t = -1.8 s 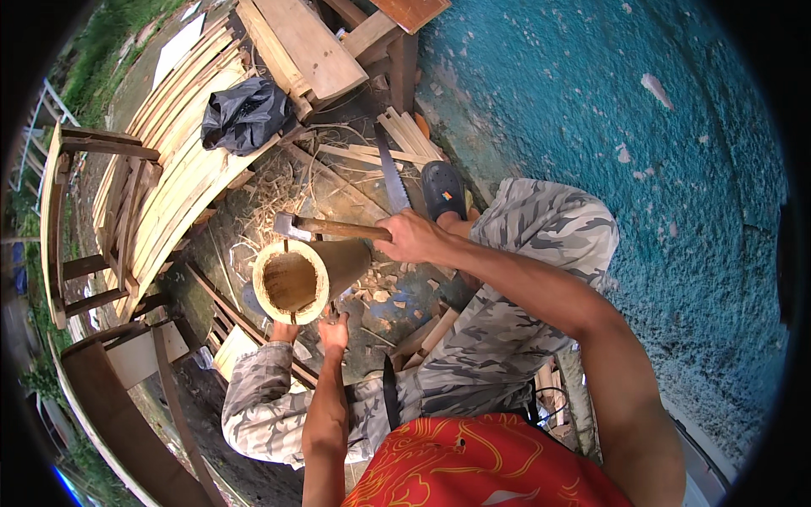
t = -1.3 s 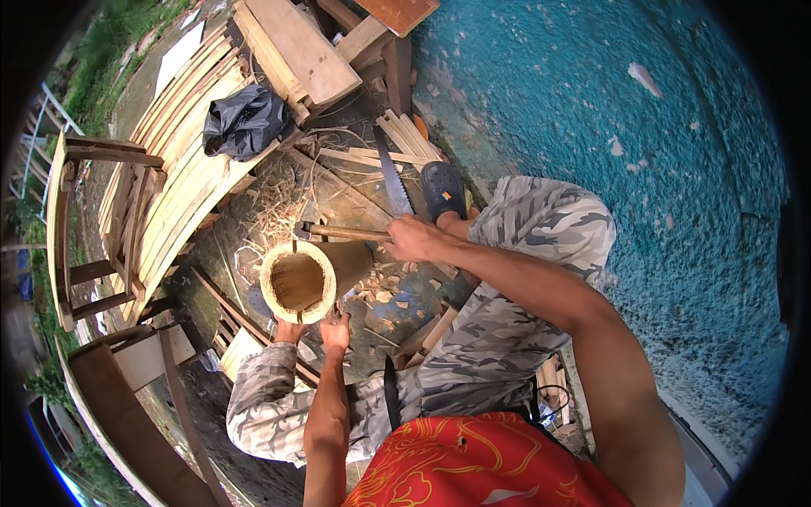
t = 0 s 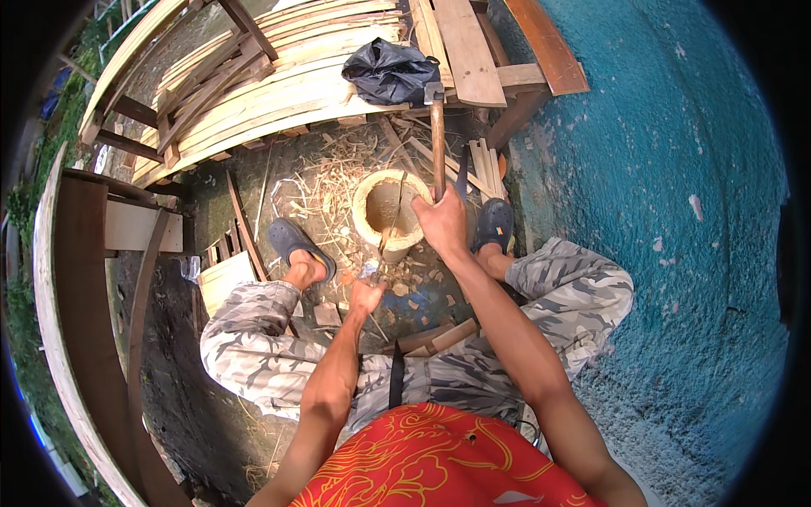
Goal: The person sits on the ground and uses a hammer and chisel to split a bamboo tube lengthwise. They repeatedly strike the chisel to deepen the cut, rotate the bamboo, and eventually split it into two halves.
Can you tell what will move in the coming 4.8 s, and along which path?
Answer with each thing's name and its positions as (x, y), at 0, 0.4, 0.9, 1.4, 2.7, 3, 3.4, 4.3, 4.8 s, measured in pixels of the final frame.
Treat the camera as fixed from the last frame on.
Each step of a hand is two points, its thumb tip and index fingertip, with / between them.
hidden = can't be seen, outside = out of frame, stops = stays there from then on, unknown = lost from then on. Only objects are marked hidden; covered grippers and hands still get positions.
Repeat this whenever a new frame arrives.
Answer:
thick bamboo tube: (390, 215) (397, 221) (408, 236) (415, 256) (406, 235) (405, 227) (372, 216) (341, 200) (342, 202)
claw hammer with wooden handle: (438, 142) (438, 155) (452, 165) (459, 177) (447, 163) (453, 150) (505, 181) (491, 240) (511, 267)
long splitting blade with wooden handle: (381, 250) (388, 251) (384, 283) (386, 287) (386, 276) (387, 275) (374, 266) (380, 226) (381, 224)
left hand: (385, 283)/(377, 285) (384, 283)/(373, 279) (391, 290)/(380, 286) (394, 292)/(383, 288) (396, 280)/(387, 278) (393, 281)/(383, 280) (386, 273)/(385, 279) (363, 202)/(358, 215) (361, 202)/(354, 215)
right hand: (417, 197)/(434, 195) (417, 207)/(432, 200) (435, 223)/(438, 206) (442, 241)/(445, 223) (431, 223)/(442, 207) (430, 200)/(447, 193) (478, 211)/(486, 231) (458, 255)/(467, 268) (467, 254)/(473, 263)

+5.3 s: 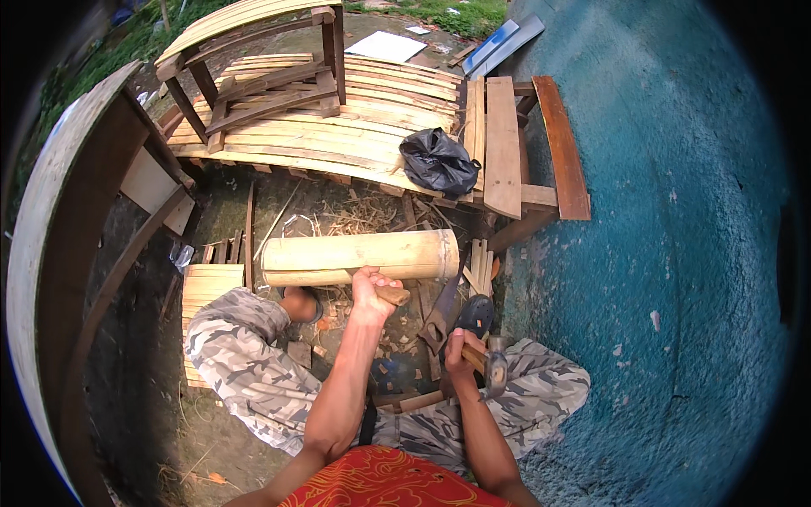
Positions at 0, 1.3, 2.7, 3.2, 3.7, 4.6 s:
thick bamboo tube: (360, 257) (343, 241) (385, 322) (335, 290) (338, 295) (328, 294)
claw hammer with wooden handle: (479, 361) (465, 296) (491, 269) (462, 273) (443, 271) (400, 298)
long splitting blade with wooden handle: (387, 290) (349, 293) (342, 334) (340, 306) (335, 309) (317, 311)
left hand: (375, 266)/(368, 276) (367, 315)/(361, 321) (336, 345)/(319, 343) (319, 337)/(309, 335) (316, 339)/(311, 329) (322, 333)/(313, 318)
right hand: (452, 332)/(451, 340) (441, 317)/(436, 332) (478, 292)/(471, 310) (457, 295)/(446, 319) (429, 300)/(426, 326) (400, 320)/(403, 344)

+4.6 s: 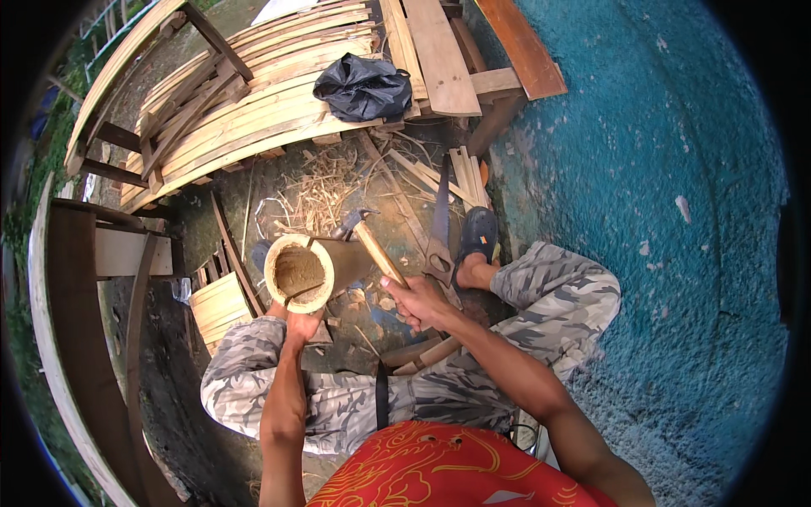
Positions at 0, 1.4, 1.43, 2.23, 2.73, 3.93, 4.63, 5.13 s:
claw hammer with wooden handle: (378, 253) (384, 224) (386, 216) (387, 248) (391, 236) (400, 247) (406, 221) (413, 242)
long splitting blade with wooden handle: (313, 290) (332, 282) (331, 279) (321, 287) (322, 286) (326, 287) (317, 293) (314, 294)
left hand: (325, 310)/(313, 297) (326, 309)/(320, 294) (326, 308)/(320, 295) (326, 308)/(313, 298) (322, 307)/(312, 298) (318, 311)/(309, 303) (312, 309)/(313, 305) (309, 309)/(305, 301)
right hand: (385, 279)/(400, 300) (394, 254)/(405, 253) (395, 253)/(405, 252) (398, 268)/(412, 268) (398, 260)/(411, 260) (400, 260)/(413, 264) (406, 251)/(414, 259) (407, 258)/(413, 265)

